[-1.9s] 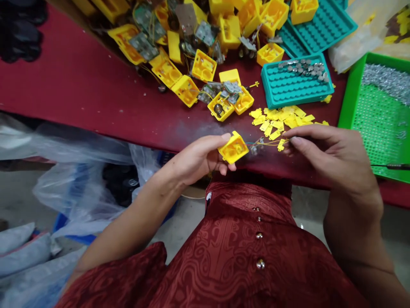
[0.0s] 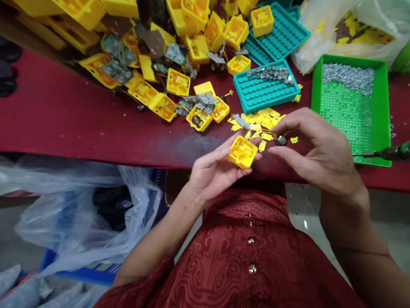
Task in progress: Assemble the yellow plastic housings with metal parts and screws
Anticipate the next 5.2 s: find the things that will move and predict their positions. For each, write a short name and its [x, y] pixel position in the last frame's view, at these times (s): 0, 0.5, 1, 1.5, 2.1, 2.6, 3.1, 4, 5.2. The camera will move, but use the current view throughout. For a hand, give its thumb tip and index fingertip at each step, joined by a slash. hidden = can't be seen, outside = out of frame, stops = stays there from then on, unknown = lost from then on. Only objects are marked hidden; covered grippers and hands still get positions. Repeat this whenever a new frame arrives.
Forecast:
yellow plastic housing: [243, 151] [244, 159] [245, 156] [243, 159] [236, 159] [238, 152] [244, 156] [248, 155] [240, 166]
small wired circuit board: [241, 121] [253, 135] [250, 139] [247, 140] [238, 140] [230, 127] [246, 132] [257, 125] [257, 136]
small round black speaker: [281, 139] [268, 153] [267, 151] [266, 148] [267, 142] [247, 156] [250, 159] hidden [242, 175]
left hand: [237, 148]/[251, 130] [253, 151]/[246, 149] [252, 162]/[246, 144] [245, 154]/[243, 146] [234, 149]/[237, 147] [236, 147]/[245, 140] [246, 154]/[252, 142] [268, 156]/[257, 140] [254, 168]/[250, 153]
right hand: [270, 145]/[271, 138] [268, 157]/[266, 151] [268, 150]/[271, 154] [270, 148]/[271, 154] [269, 142]/[267, 143] [251, 156]/[247, 157] [254, 160]/[251, 164] [280, 154]/[280, 139] [259, 147]/[257, 129]

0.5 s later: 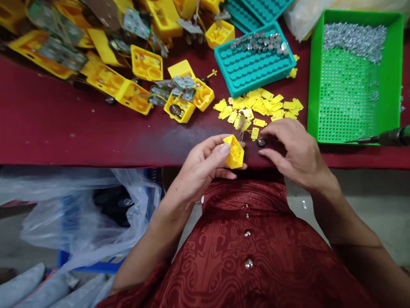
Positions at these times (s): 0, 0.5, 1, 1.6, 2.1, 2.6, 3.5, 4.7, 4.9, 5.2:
yellow plastic housing: [233, 152] [234, 148] [233, 151] [225, 153] [226, 144] [233, 148] [239, 146] [225, 162] [224, 165] [213, 150]
small wired circuit board: [242, 122] [239, 128] [235, 129] [226, 131] [214, 115] [233, 120] [246, 110] [246, 124] [250, 121] [225, 154]
small round black speaker: [261, 142] [260, 139] [259, 137] [260, 129] [236, 148] [242, 151] hidden [229, 173] [225, 175] [220, 155]
left hand: [241, 142]/[236, 140] [241, 155]/[235, 134] [233, 146]/[232, 137] [221, 142]/[225, 138] [223, 139]/[234, 130] [235, 146]/[242, 132] [260, 147]/[248, 128] [241, 165]/[238, 146] [235, 159]/[240, 150] [224, 144]/[222, 134]
right hand: [262, 146]/[260, 140] [262, 139]/[265, 142] [263, 136]/[265, 143] [262, 129]/[260, 131] [241, 148]/[237, 149] [245, 152]/[243, 156] [274, 143]/[274, 125] [248, 137]/[246, 116] [242, 128]/[243, 125] [227, 157]/[213, 163]

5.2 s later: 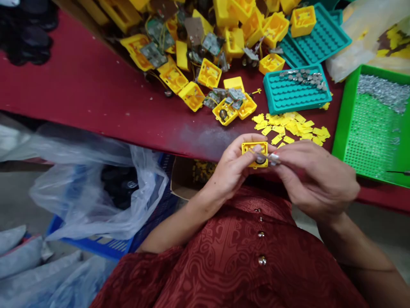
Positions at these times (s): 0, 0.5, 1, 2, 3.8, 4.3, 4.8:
yellow plastic housing: [255, 154] [254, 154] [260, 158] [266, 156] [293, 155] [311, 156] [311, 156]
small wired circuit board: [273, 159] [262, 169] [265, 159] [270, 161] [293, 156] [311, 157] [311, 156]
left hand: [270, 151]/[263, 142] [268, 153]/[263, 141] [266, 166]/[266, 142] [279, 166]/[275, 143] [311, 156]/[298, 139] [330, 159]/[312, 142] [331, 158]/[311, 143]
right hand: [272, 162]/[263, 164] [268, 168]/[259, 173] [274, 157]/[267, 159] [281, 159]/[274, 162] outside outside outside

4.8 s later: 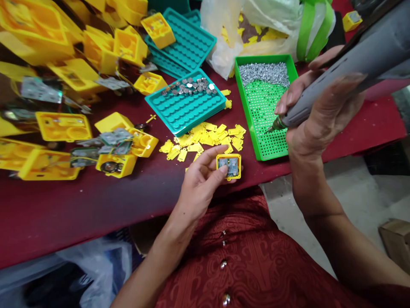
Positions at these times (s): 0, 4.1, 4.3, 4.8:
yellow plastic housing: [229, 166] [145, 184] [152, 177] [162, 164]
left hand: [240, 164]/[228, 149] [135, 178]/[155, 162] [152, 176]/[164, 159] [163, 166]/[167, 148]
right hand: [343, 87]/[311, 71] [223, 94]/[217, 96] [218, 86]/[216, 92] [218, 90]/[221, 94]

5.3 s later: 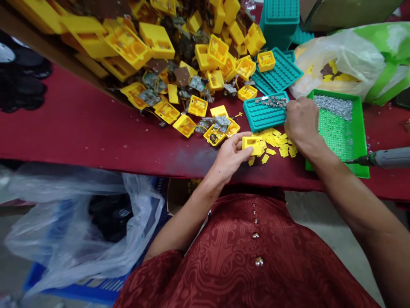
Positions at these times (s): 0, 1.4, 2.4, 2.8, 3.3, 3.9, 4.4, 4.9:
yellow plastic housing: [252, 145] [248, 144] [247, 138] [246, 141] [250, 137] [258, 139] [260, 146] [258, 155]
left hand: [259, 149]/[252, 135] [253, 148]/[248, 136] [249, 134]/[246, 130] [248, 137]/[247, 132] [252, 140]/[250, 130] [264, 143]/[258, 130] [268, 146]/[260, 135] [269, 158]/[260, 145]
right hand: [291, 108]/[284, 111] [251, 135]/[252, 134] [297, 104]/[295, 106] [289, 107]/[287, 109] [252, 136]/[250, 138] [254, 140]/[268, 133] [264, 148]/[266, 153] [267, 146]/[267, 150]

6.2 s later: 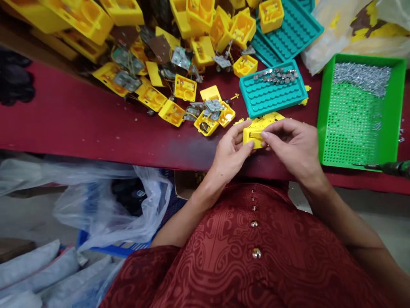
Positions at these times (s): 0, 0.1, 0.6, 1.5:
left hand: [262, 140]/[253, 123] [262, 141]/[254, 123] [262, 143]/[262, 124] [259, 131]/[257, 128]

